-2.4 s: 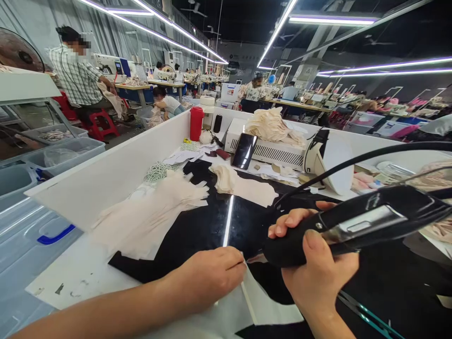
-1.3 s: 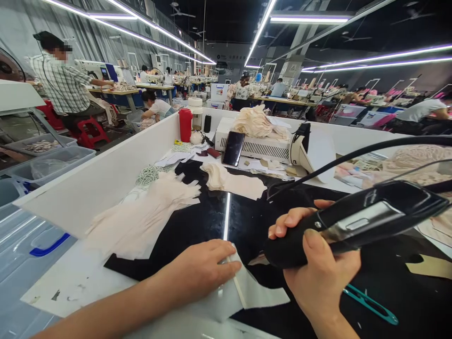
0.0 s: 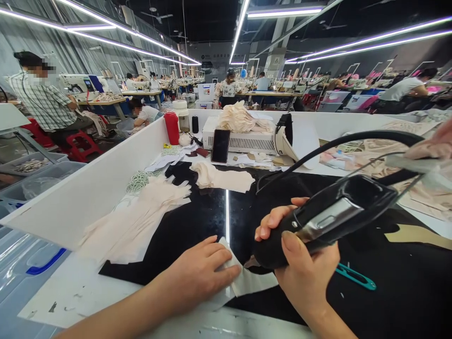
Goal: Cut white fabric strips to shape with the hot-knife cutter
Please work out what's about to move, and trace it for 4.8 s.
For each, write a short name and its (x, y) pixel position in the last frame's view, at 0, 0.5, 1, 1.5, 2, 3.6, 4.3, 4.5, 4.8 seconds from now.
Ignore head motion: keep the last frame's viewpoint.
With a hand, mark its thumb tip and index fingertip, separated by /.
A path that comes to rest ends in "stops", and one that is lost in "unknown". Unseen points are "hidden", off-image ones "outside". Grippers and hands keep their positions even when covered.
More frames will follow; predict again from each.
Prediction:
black hot-knife cutter: (323, 219) (366, 231) (381, 241) (363, 231) (347, 229) hidden hidden hidden hidden
white fabric piece: (220, 282) (216, 278) (212, 274) (213, 274) (213, 274) (233, 214) (224, 181) stops
left hand: (227, 271)/(239, 270) (238, 277)/(244, 273) (255, 292)/(255, 282) (252, 293)/(255, 282) (249, 291)/(256, 284) (226, 181)/(232, 177) (215, 174)/(211, 169) (215, 173)/(211, 168) (212, 173)/(208, 168)
right hand: (277, 223)/(293, 203) (310, 231)/(327, 210) (312, 244)/(335, 222) (308, 234)/(321, 214) (291, 233)/(308, 210) (236, 217)/(234, 214) (240, 177)/(236, 176) stops

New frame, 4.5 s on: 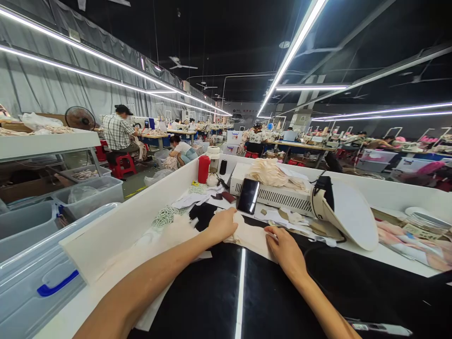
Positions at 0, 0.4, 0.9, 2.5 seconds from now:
white fabric piece: hidden hidden (167, 256) outside
left hand: (241, 223)/(237, 215) (237, 221)/(232, 214) (186, 225)/(183, 218) (192, 330)/(190, 316)
right hand: (270, 234)/(263, 231) (268, 234)/(262, 230) (245, 253)/(239, 250) unknown

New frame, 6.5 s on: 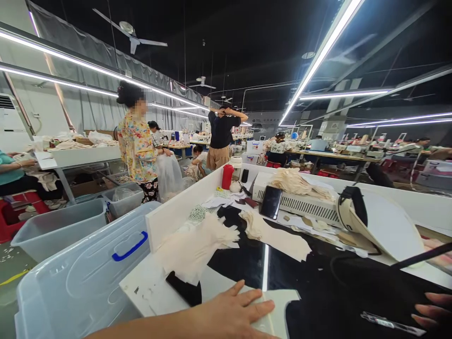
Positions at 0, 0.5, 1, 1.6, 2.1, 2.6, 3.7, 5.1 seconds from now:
black hot-knife cutter: hidden hidden (421, 328) outside outside outside outside outside
white fabric piece: (244, 303) (249, 307) (252, 307) (250, 309) (248, 307) stops

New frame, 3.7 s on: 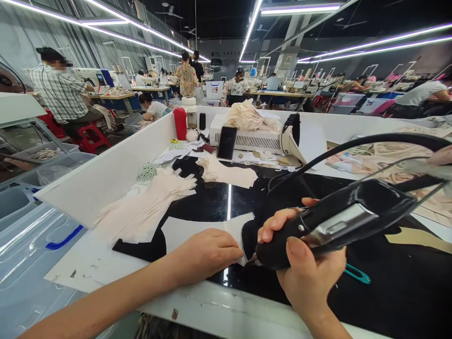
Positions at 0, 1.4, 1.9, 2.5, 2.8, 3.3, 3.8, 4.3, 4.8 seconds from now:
black hot-knife cutter: (334, 222) (336, 221) (333, 218) (335, 219) (332, 219) (334, 220) (331, 220) (341, 227) (353, 199)
white fabric piece: (208, 237) (207, 236) (206, 236) (206, 236) (206, 236) (206, 236) (205, 236) (207, 239) (201, 246)
left hand: (238, 259)/(242, 261) (240, 273)/(241, 262) (239, 272)/(243, 261) (239, 272)/(243, 261) (240, 272)/(243, 261) (240, 271)/(243, 261) (239, 271)/(243, 261) (240, 282)/(240, 272) (258, 267)/(260, 255)
right hand: (285, 231)/(304, 205) (286, 225)/(306, 202) (284, 222)/(304, 201) (286, 222)/(305, 203) (282, 223)/(303, 203) (285, 223)/(305, 203) (283, 224)/(305, 203) (290, 228)/(309, 204) (310, 196)/(330, 191)

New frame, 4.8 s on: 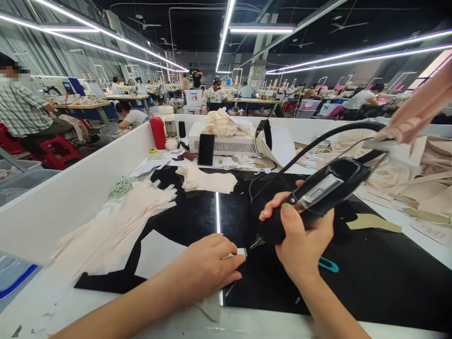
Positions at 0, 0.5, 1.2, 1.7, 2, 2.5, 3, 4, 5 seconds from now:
black hot-knife cutter: (313, 199) (302, 202) (298, 200) (305, 204) (299, 207) (312, 213) (292, 204) (307, 208) (310, 214)
left hand: (243, 275)/(244, 262) (239, 272)/(238, 261) (238, 273)/(238, 261) (238, 271)/(239, 260) (237, 274)/(240, 261) (226, 273)/(231, 267) (229, 275)/(233, 268) stops
right hand: (279, 200)/(295, 193) (267, 206)/(286, 200) (265, 204)/(283, 199) (267, 209)/(284, 203) (263, 212)/(281, 206) (271, 218)/(291, 206) (258, 210)/(274, 201) (268, 212)/(286, 194) (273, 217)/(291, 200)

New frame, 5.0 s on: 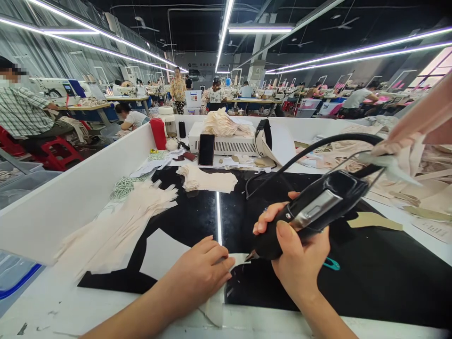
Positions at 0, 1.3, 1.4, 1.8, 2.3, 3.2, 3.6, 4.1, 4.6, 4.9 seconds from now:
black hot-knife cutter: (311, 212) (323, 236) (326, 238) (335, 245) (300, 212) (293, 215) (292, 214) (292, 216) (288, 213) (303, 226)
white fabric piece: (186, 261) (193, 258) (193, 258) (193, 260) (197, 260) (196, 262) (196, 262) (196, 262) (197, 261) (200, 265)
left hand: (232, 271)/(236, 265) (223, 271)/(228, 272) (224, 276)/(228, 273) (240, 320)/(240, 274) (245, 319)/(240, 274) (240, 320)/(239, 276) (241, 322)/(239, 277) (241, 319)/(240, 278) (241, 315)/(239, 280) (239, 318)/(234, 281)
right hand: (273, 215)/(291, 198) (274, 238)/(296, 232) (276, 239)/(299, 230) (278, 247)/(305, 228) (262, 218)/(283, 200) (254, 223)/(273, 212) (254, 222)/(273, 206) (254, 221)/(272, 209) (251, 221)/(267, 210) (257, 231)/(280, 210)

